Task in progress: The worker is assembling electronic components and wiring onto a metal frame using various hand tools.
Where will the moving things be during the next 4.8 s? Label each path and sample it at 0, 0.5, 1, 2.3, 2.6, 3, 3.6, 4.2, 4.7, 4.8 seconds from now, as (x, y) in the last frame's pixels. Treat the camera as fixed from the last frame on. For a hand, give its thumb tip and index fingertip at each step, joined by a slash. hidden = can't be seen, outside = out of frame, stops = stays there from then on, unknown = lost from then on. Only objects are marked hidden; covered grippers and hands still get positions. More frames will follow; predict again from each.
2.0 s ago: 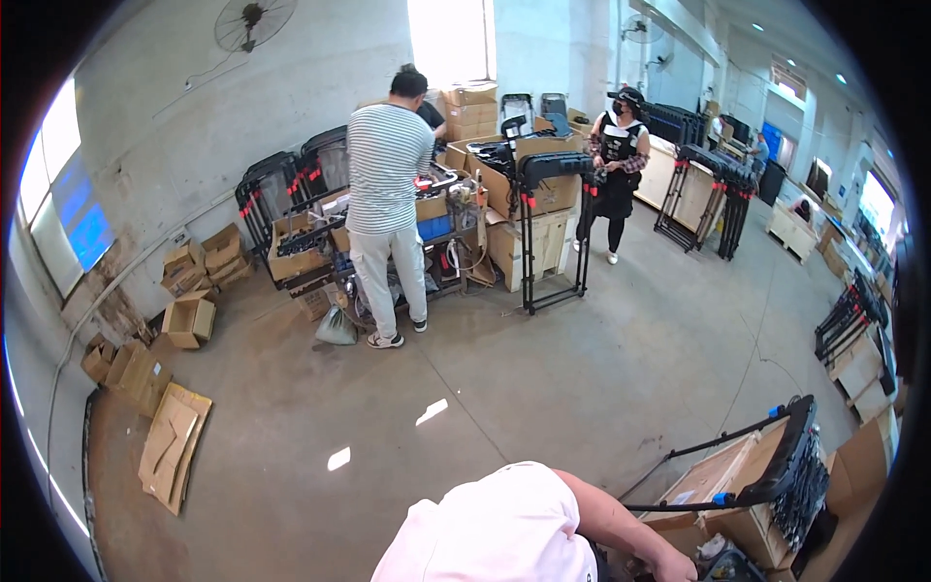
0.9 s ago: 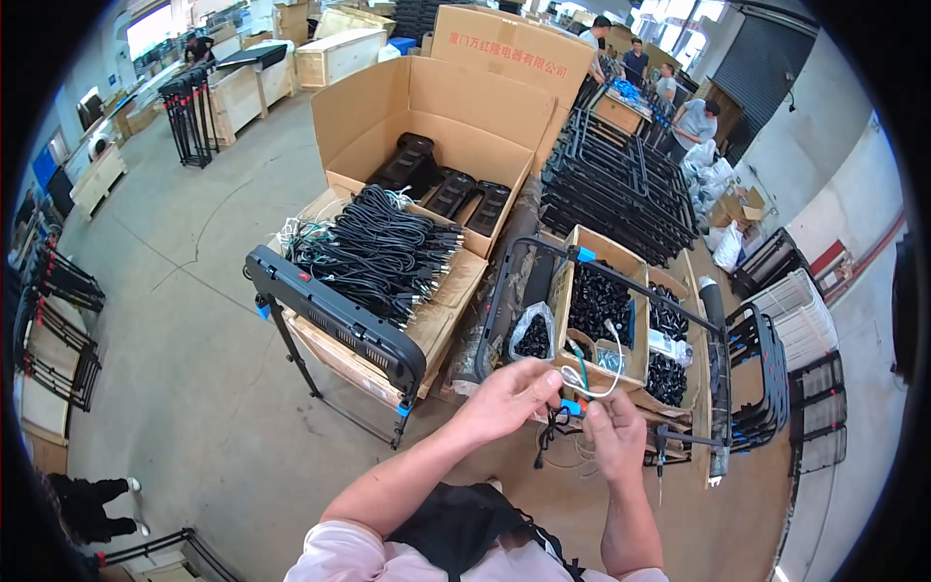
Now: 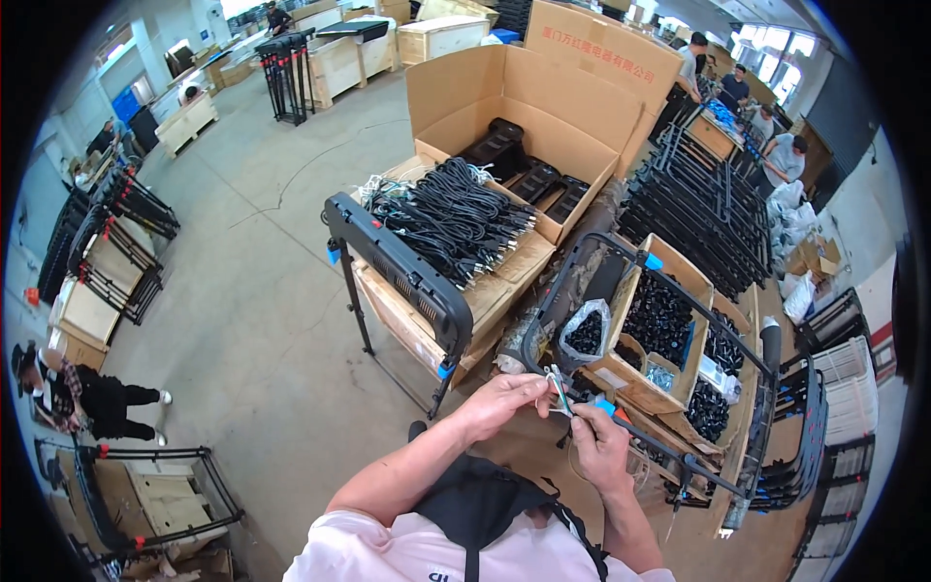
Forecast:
black power cord with white and green leads: (567, 412) (552, 427) (546, 421) (531, 424) (537, 421) (534, 417) (536, 416) (534, 392) (538, 387) (546, 387)
left hand: (542, 381)/(559, 395) (534, 387)/(549, 392) (523, 393)/(533, 393) (540, 394)/(541, 396) (543, 390)/(543, 397) (540, 393)/(536, 396) (538, 397)/(542, 411) (545, 393)/(550, 397) (543, 385)/(547, 387) (547, 389)/(552, 398)
right hand: (576, 422)/(577, 410) (562, 434)/(561, 423) (556, 430)/(554, 419) (534, 431)/(529, 431) (538, 428)/(532, 429) (536, 423)/(529, 424) (538, 422)/(530, 423) (562, 377)/(564, 379) (547, 371)/(546, 374) (551, 364)/(550, 367)

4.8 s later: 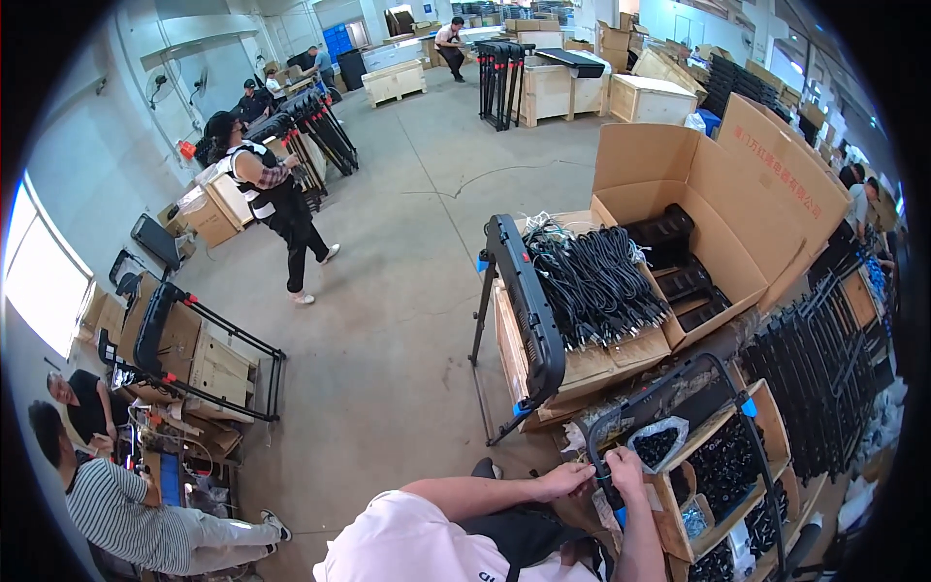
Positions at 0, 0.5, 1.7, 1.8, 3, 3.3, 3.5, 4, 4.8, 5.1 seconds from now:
black power cord with white and green leads: (594, 471) (589, 472) (593, 467) (591, 468) (586, 468) (585, 470) (588, 468) hidden hidden (560, 473)
small black cord clip: hidden hidden hidden hidden hidden (653, 451) (660, 449) hidden hidden (578, 505)
left hand: (593, 473)/(593, 484) (576, 478)/(575, 484) (579, 472)/(577, 482) (579, 473)/(577, 482) (579, 471)/(577, 475) (578, 472)/(578, 477) (580, 471)/(580, 475) (571, 465)/(573, 470) (573, 465)/(576, 468) (580, 467)/(574, 470)
right hand: (610, 453)/(608, 456) (627, 446)/(622, 452) (629, 437)/(623, 449) (628, 435)/(623, 447) (657, 450)/(658, 448) (648, 459)/(651, 454) (657, 455)/(659, 449) (572, 468)/(576, 458) (569, 474)/(570, 472) (582, 503)/(580, 501)

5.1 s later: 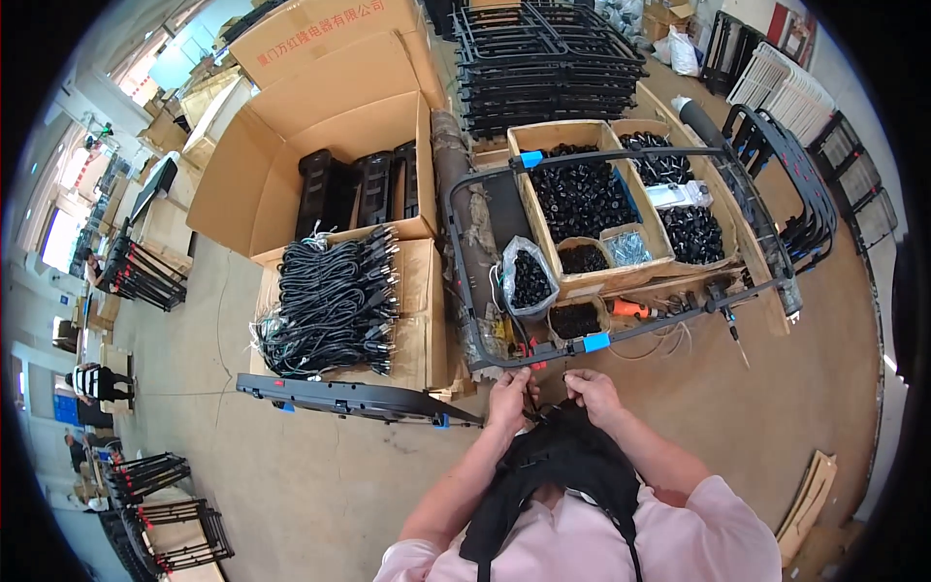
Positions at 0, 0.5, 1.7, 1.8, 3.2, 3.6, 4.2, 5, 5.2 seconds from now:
black power cord with white and green leads: (527, 393) (539, 390) (499, 425) (492, 413) (494, 404) (515, 383) (539, 390) (576, 392) (584, 392)
red-handled pliers: (527, 348) (527, 348) (527, 348) (527, 348) (527, 348) (523, 353) (559, 416) (533, 417) (537, 413)
small black cord clip: (567, 381) (531, 376) hidden hidden hidden hidden hidden hidden hidden
left hand: (526, 371)/(527, 377) (523, 373)/(527, 376) (518, 390)/(520, 392) (518, 390)/(521, 390) (513, 398)/(519, 402) (517, 400)/(524, 401) (524, 400)/(531, 398) (519, 398)/(522, 392) (519, 392)/(524, 390)
right hand: (567, 377)/(564, 377) (533, 372)/(531, 377) (525, 391)/(521, 384) (528, 384)/(524, 378) (527, 405)/(519, 394) (530, 368)/(541, 346) (563, 427)/(564, 405) (559, 444)/(554, 401) (559, 442)/(557, 399)

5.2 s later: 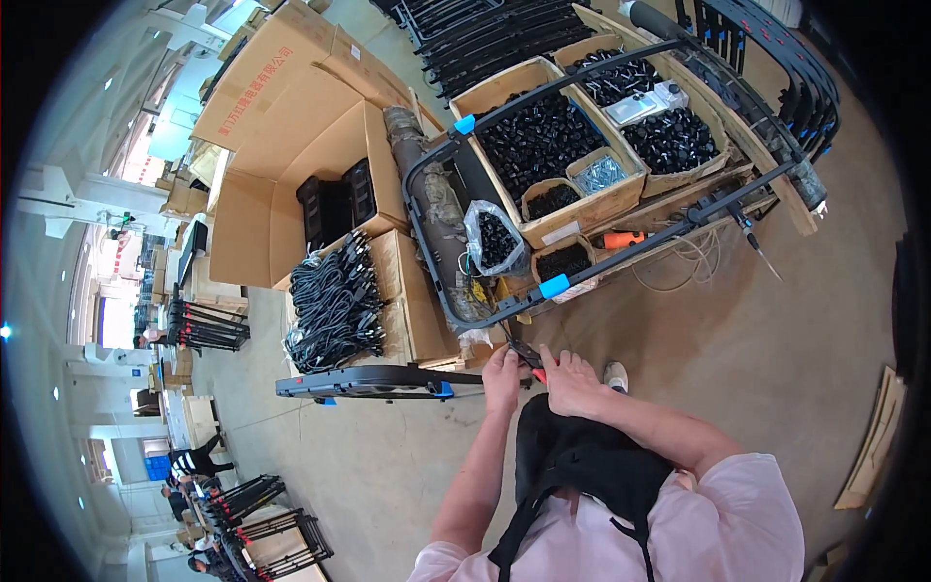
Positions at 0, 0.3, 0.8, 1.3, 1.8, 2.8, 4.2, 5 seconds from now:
black power cord with white and green leads: (509, 339) (496, 343) (472, 348) (419, 377) (419, 377) (419, 377) hidden hidden
red-handled pliers: (535, 365) (537, 366) (527, 363) (519, 350) (519, 350) (536, 359) (527, 311) (527, 311)
black vented plastic cover: (359, 192) (359, 192) (359, 192) (359, 192) (359, 192) (359, 192) (359, 192) (388, 166)
left hand: (509, 348)/(517, 345) (510, 336)/(520, 343) (513, 326)/(522, 331) (480, 297)/(471, 302) (499, 288)/(489, 294) (493, 282)/(486, 291) (361, 207)/(360, 213) (402, 198)/(392, 207)
right hand: (556, 392)/(549, 348) (556, 388)/(547, 341) (541, 395)/(539, 342) (527, 378)/(519, 346) (519, 372)/(515, 341) (549, 377)/(551, 358) (596, 331)/(591, 332) (670, 316)/(673, 316)

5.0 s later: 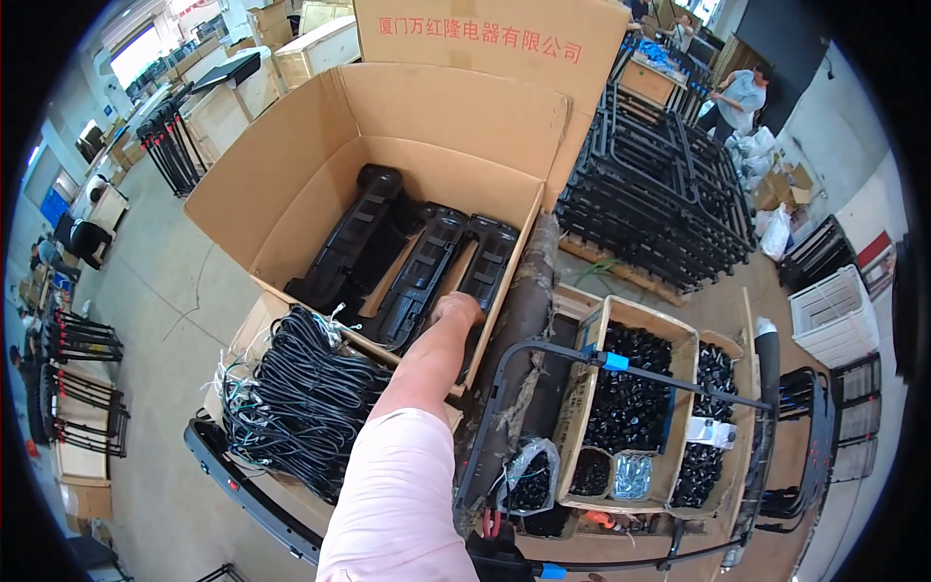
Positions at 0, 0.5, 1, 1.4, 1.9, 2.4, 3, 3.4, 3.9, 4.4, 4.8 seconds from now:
black vented plastic cover: (484, 272) (435, 212) (540, 421) (500, 448) (487, 444) (488, 433) stops
orange pneumatic screwdriver: (601, 519) (601, 519) (601, 519) (601, 519) (601, 519) (601, 519) (601, 519) (589, 514) (614, 529) (635, 581) outside
handful of small black screws: hidden hidden hidden hidden hidden hidden hidden hidden hidden (559, 507) (588, 508)
left hand: (460, 306)/(439, 298) (410, 218)/(412, 223) (489, 432)/(506, 425) (455, 495)/(441, 472) (449, 498)/(437, 474) (572, 521)/(568, 515) (516, 515)/(524, 513) (533, 509)/(530, 503) (546, 503)/(536, 496) (573, 501)/(568, 511) (595, 495)/(601, 502)
right hand: (579, 580)/(578, 576) (643, 539)/(647, 528) (546, 504)/(540, 481) (497, 496)/(499, 489) (482, 496)/(486, 482) (658, 545)/(651, 540) (575, 548)/(569, 548) (570, 499)/(565, 500) (604, 515)/(599, 515) (610, 565)/(605, 566) outside/(676, 569)

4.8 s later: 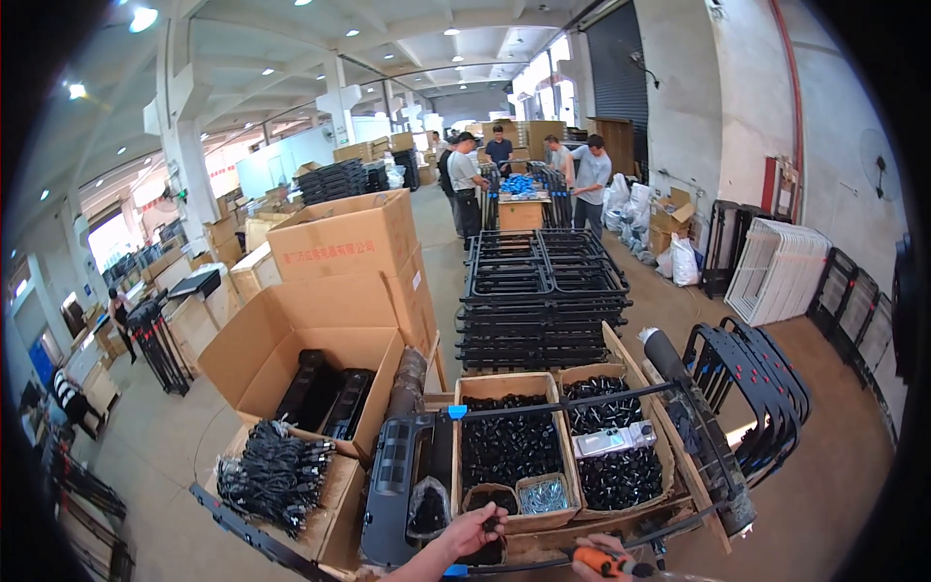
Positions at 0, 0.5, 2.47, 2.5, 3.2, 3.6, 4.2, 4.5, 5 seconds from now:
orange pneumatic screwdriver: (598, 562) (536, 535) (394, 450) (393, 449) (390, 453) (387, 455) (374, 463) (374, 464) (433, 491)
handful of small black screws: (492, 522) (463, 564) hidden hidden hidden hidden hidden (405, 545) (424, 552)
left hand: (490, 508)/(504, 516) (453, 549)/(468, 549) (363, 497)/(366, 492) (366, 497)/(365, 491) (384, 503)/(378, 496) (384, 505)/(380, 497) (377, 508)/(381, 512) (399, 531)/(409, 532) (417, 536)/(431, 534)
right hand: (581, 563)/(593, 539) (512, 545)/(523, 517) (380, 462)/(385, 441) (380, 462)/(385, 441) (380, 465)/(384, 445) (377, 468)/(381, 448) (367, 477)/(367, 464) (368, 477)/(367, 462) (418, 501)/(424, 475)

